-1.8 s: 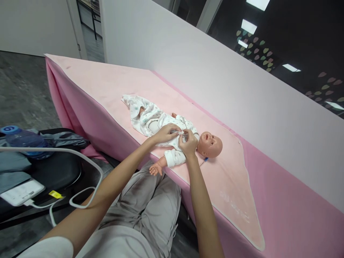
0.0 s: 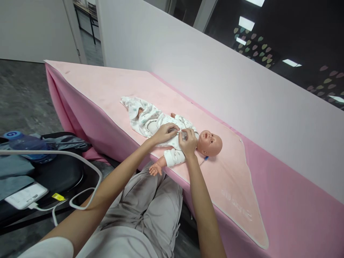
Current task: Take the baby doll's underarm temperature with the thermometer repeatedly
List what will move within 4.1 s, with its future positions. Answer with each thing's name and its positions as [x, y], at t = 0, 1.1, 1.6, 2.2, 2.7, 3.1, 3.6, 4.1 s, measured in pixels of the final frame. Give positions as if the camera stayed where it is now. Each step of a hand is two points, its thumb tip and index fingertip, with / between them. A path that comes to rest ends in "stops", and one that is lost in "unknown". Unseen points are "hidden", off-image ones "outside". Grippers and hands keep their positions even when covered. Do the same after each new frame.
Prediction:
left hand: [177, 132]/[180, 131] [175, 127]/[176, 123] [166, 134]/[169, 130] [167, 131]/[169, 131] [165, 129]/[167, 131] [164, 130]/[167, 130] [166, 131]/[168, 129] [164, 129]/[168, 127]
right hand: [182, 133]/[181, 131] [181, 134]/[178, 130] [171, 132]/[171, 131] [173, 131]/[172, 132] [172, 131]/[172, 132] [173, 131]/[172, 132] [187, 134]/[182, 129] [186, 134]/[180, 133]

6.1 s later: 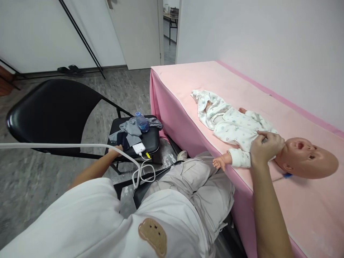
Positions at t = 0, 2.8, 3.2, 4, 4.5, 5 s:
thermometer with blue end: [281, 178] [281, 178] [281, 178] [289, 174] [288, 185] outside
right hand: [262, 138]/[256, 133] [269, 145]/[266, 139] [270, 184]/[270, 182] [286, 172]/[284, 168] [278, 182]/[270, 183] [331, 133]/[306, 138]

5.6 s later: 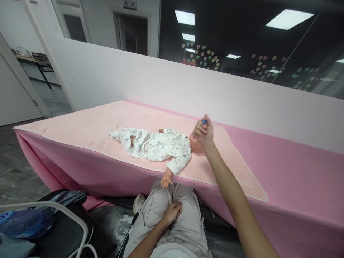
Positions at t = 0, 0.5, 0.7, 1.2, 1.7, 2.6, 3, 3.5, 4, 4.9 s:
thermometer with blue end: [205, 122] [187, 131] [190, 131] [189, 131] [214, 120] [189, 128] [185, 127] [190, 132] stops
right hand: [188, 124]/[189, 135] [174, 133]/[175, 141] [175, 134]/[175, 141] [191, 124]/[188, 130] [200, 117]/[196, 124] [180, 128]/[182, 132] [177, 129]/[184, 131] [186, 125]/[192, 131] stops

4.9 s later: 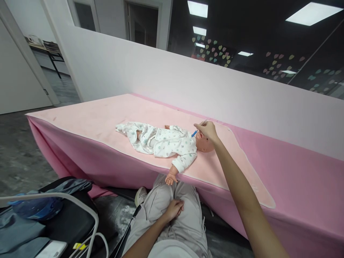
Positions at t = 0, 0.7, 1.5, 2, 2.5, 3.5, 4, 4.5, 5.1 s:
thermometer with blue end: [198, 130] [199, 131] [204, 159] [202, 157] stops
left hand: [184, 200]/[182, 210] [185, 200]/[182, 210] [185, 200]/[183, 211] [202, 223]/[194, 228] [193, 125]/[191, 131] [189, 137]/[192, 137] [189, 137]/[192, 134] [184, 129]/[185, 126] [177, 139]/[178, 140]
right hand: [195, 125]/[199, 130] [196, 125]/[200, 130] [202, 159]/[200, 159] [197, 147]/[192, 145] [191, 142]/[187, 136] [192, 139]/[188, 134] [192, 139]/[187, 136] [192, 140]/[188, 136] [190, 142]/[186, 139]

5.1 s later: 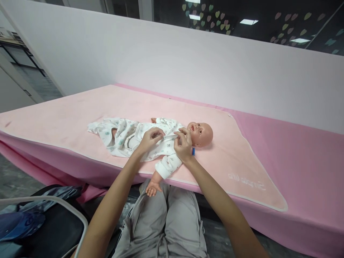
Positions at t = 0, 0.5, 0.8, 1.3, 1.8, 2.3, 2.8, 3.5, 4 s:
left hand: [162, 136]/[164, 136] [163, 133]/[165, 135] [165, 137]/[167, 136] [166, 137]/[167, 134] [166, 137]/[167, 135] [167, 137]/[165, 134] [165, 138]/[161, 134] [147, 137]/[149, 138] [151, 141]/[151, 138]

